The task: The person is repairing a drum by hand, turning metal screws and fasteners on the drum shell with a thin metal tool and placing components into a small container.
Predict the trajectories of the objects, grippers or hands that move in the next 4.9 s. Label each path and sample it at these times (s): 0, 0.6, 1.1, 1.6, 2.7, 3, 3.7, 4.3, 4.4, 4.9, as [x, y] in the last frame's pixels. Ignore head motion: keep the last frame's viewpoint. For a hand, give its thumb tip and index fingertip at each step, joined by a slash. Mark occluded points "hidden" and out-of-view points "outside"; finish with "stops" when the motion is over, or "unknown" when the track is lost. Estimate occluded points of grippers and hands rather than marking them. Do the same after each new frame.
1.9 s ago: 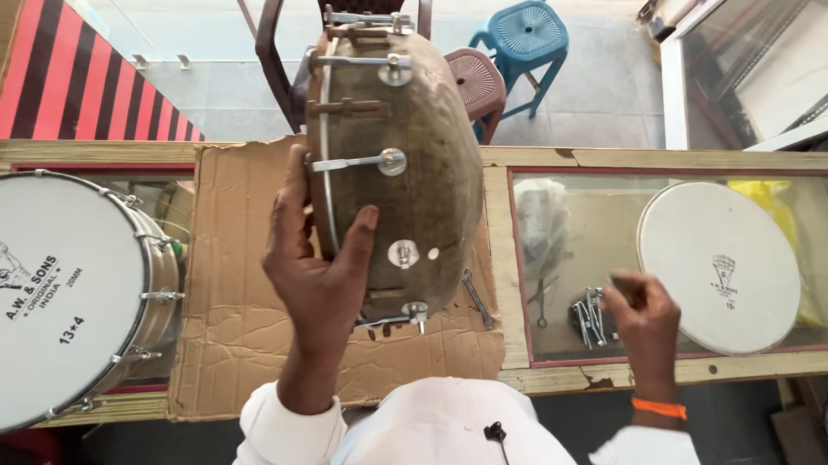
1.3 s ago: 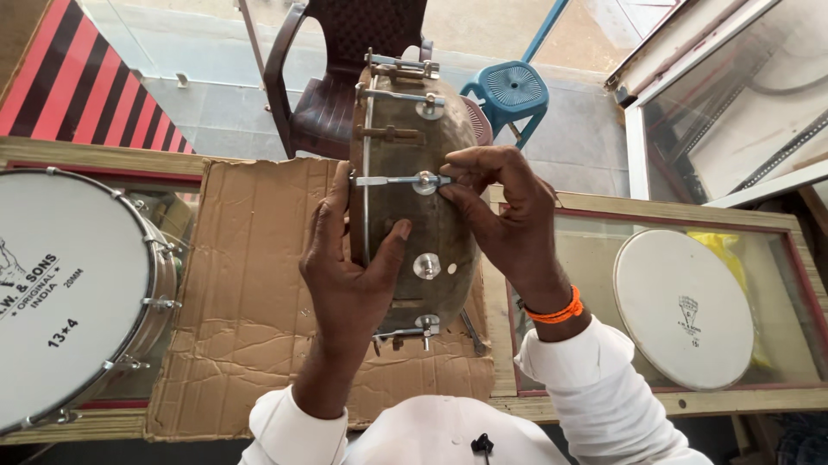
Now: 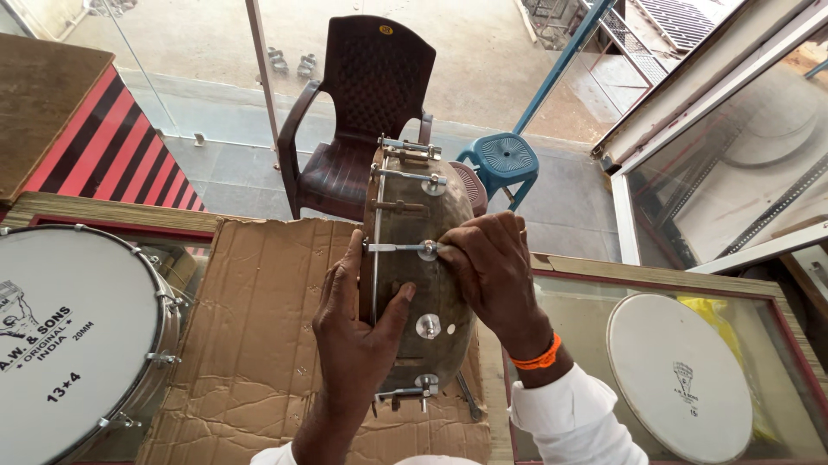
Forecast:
brass bowl-shaped drum: [420, 269] [417, 274] [415, 270] [413, 275] [425, 274] [426, 279] [424, 271] [411, 269] [412, 270] [401, 267]
right hand: [440, 246]/[444, 238] [452, 244]/[444, 230] [438, 269]/[448, 230] [438, 255]/[446, 244] [446, 255]/[451, 234] [452, 256]/[455, 220] [446, 249]/[451, 234] [435, 239]/[446, 237] [440, 258]/[448, 230] [661, 443]/[669, 437]

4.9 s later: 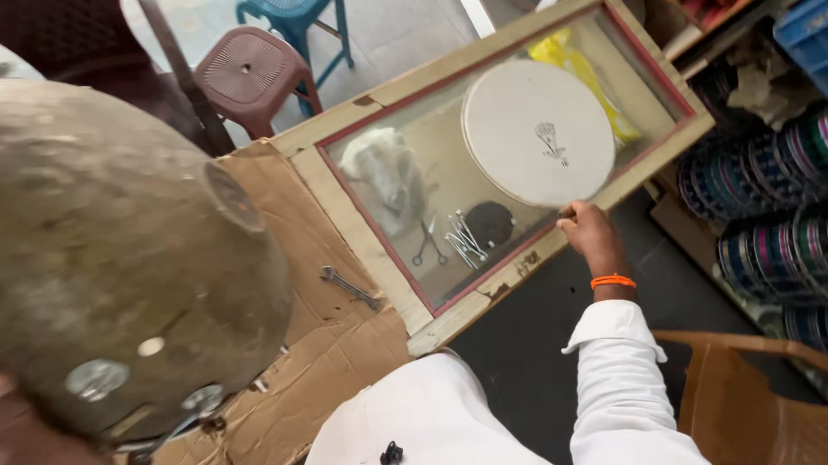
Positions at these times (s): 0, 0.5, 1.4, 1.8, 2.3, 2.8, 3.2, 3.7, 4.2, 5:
brass bowl-shaped drum: [141, 265] [138, 264] [119, 240] [164, 267] [150, 261] [141, 259] [102, 264] [142, 255] [151, 277] [117, 311]
hooked metal tension rod: hidden hidden hidden hidden hidden hidden hidden hidden [313, 200] [91, 330]
small metal nut: hidden hidden [107, 200] [98, 141] [68, 128] hidden hidden hidden [36, 143] outside
right hand: [553, 217]/[558, 207] [508, 239]/[514, 220] [506, 216]/[504, 207] [497, 221]/[501, 213] [474, 227]/[477, 220] [473, 208]/[472, 204] [474, 221]/[474, 216] [456, 227]/[462, 224] [327, 204]/[323, 199] [134, 309]/[86, 249]

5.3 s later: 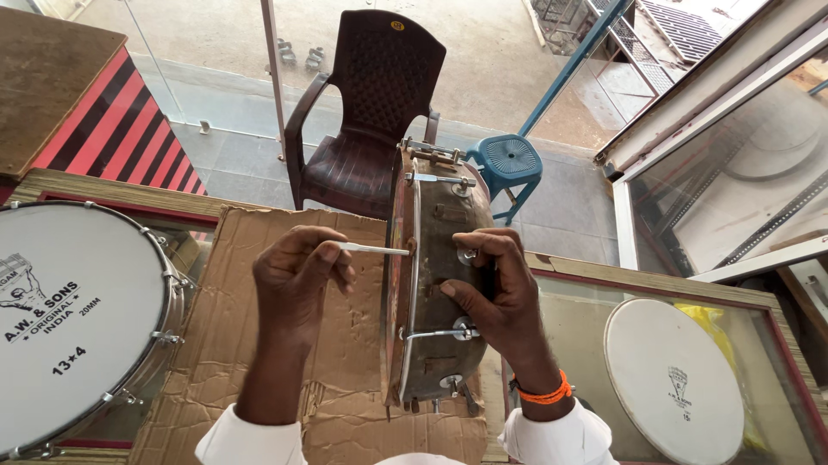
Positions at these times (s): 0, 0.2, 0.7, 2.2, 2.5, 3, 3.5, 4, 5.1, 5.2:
brass bowl-shaped drum: [440, 278] [437, 279] [443, 282] [446, 281] [447, 282] [442, 283] [440, 282] [421, 279] [416, 239] [414, 236]
hooked metal tension rod: [370, 249] [371, 243] [440, 246] [444, 247] [445, 247] [437, 247] [433, 239] [402, 218] [377, 210] [371, 212]
left hand: [329, 245]/[336, 239] [332, 239]/[339, 234] [401, 248]/[409, 232] [409, 242]/[408, 222] [412, 241]/[412, 222] [394, 253]/[397, 234] [428, 277]/[396, 246] [399, 250]/[360, 195] [372, 259]/[363, 265] [381, 257]/[353, 244]
right hand: [442, 288]/[461, 241] [440, 288]/[456, 246] [444, 286]/[482, 222] [464, 256]/[472, 230] [463, 259]/[473, 232] [470, 265]/[488, 225] [493, 264]/[501, 221] [528, 272]/[546, 215] [586, 397]/[589, 381] [581, 385]/[581, 368]

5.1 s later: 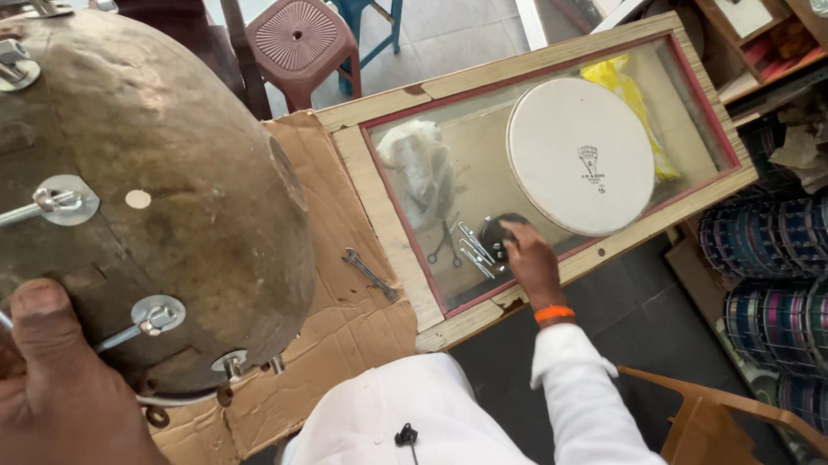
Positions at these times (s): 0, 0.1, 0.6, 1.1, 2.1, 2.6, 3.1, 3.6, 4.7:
brass bowl-shaped drum: [142, 213] [132, 212] [136, 272] [120, 290] [130, 292] [173, 268] [188, 242] [169, 279] [158, 295]
hooked metal tension rod: [19, 213] [6, 223] [59, 261] [43, 269] [58, 259] [100, 248] [120, 238] [95, 241] [78, 251]
small metal nut: hidden hidden [26, 116] [2, 132] [19, 128] hidden hidden hidden hidden
small metal nut: hidden hidden [420, 200] [150, 234] [133, 231] [137, 238] [141, 236] [134, 230] [161, 220]
left hand: [51, 292]/[80, 289] [67, 281]/[32, 274] [109, 308]/outside [100, 314]/outside [110, 305]/outside [144, 294]/[28, 267] [159, 282]/[52, 259] [129, 292]/[32, 265] [114, 300]/outside
right hand: [506, 242]/[504, 225] [498, 233]/[494, 217] [428, 211]/[420, 197] [169, 236]/[150, 223] [140, 226]/[135, 218] [146, 240]/[139, 224] [143, 244]/[153, 226] [152, 253]/[134, 229] [169, 211]/[156, 186]

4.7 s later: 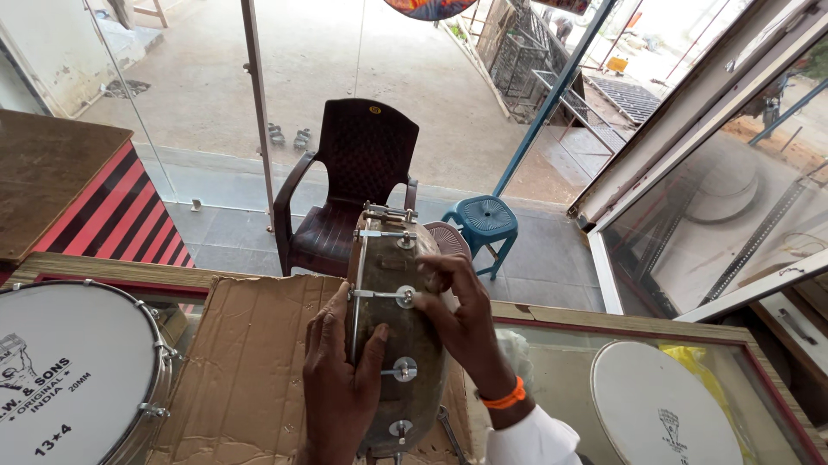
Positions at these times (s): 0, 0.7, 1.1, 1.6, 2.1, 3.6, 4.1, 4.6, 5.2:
brass bowl-shaped drum: [399, 336] [401, 335] [398, 328] [396, 326] [393, 322] [391, 308] [391, 312] [402, 325] [413, 329]
hooked metal tension rod: [379, 294] [381, 298] [376, 296] [366, 295] [368, 292] [354, 303] [363, 308] [383, 302] [400, 292]
small metal nut: [414, 297] [421, 299] [422, 299] [416, 297] [413, 294] [427, 304] [433, 306] [426, 301] [435, 293]
left hand: [378, 328]/[341, 285] [383, 332]/[345, 290] [380, 332]/[342, 288] [370, 328]/[333, 288] [372, 328]/[334, 287] [360, 326]/[339, 286] [368, 332]/[346, 288] [390, 343]/[353, 296] [352, 352]/[340, 313]
right hand: [420, 294]/[423, 279] [427, 299]/[431, 289] [426, 295]/[430, 290] [415, 296]/[422, 291] [420, 300]/[418, 288] [425, 315]/[431, 295] [437, 317]/[441, 304] [428, 308]/[426, 288] [434, 293]/[438, 288]

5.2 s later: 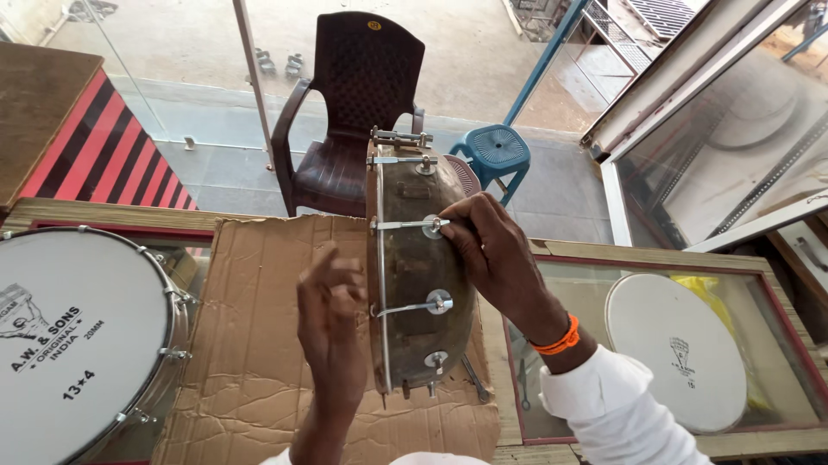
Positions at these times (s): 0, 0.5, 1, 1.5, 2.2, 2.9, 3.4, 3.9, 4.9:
brass bowl-shaped drum: [420, 265] [433, 263] [451, 279] [432, 255] [385, 253] [400, 247] [415, 240] [410, 249] [424, 242]
hooked metal tension rod: [404, 225] [420, 210] [434, 174] [415, 142] hidden hidden [393, 123] [404, 140] [417, 133]
hooked metal tension rod: hidden hidden hidden hidden hidden [553, 373] [535, 291] [368, 277] [374, 305]
small metal nut: [444, 223] [458, 210] [465, 176] hidden hidden hidden hidden hidden hidden
left hand: [355, 292]/[338, 251] [397, 307]/[379, 288] [437, 287]/[399, 236] [398, 301]/[361, 255] [322, 299]/[326, 294] [356, 279]/[340, 259] [391, 266]/[356, 220] [404, 288]/[368, 221] [330, 314]/[337, 310]
right hand: [443, 224]/[447, 218] [459, 212]/[464, 208] [468, 172]/[476, 173] [523, 207]/[518, 191] [580, 407]/[585, 399] [568, 393]/[568, 384] [548, 295]/[548, 289] [402, 272]/[399, 264] [402, 299]/[404, 264]

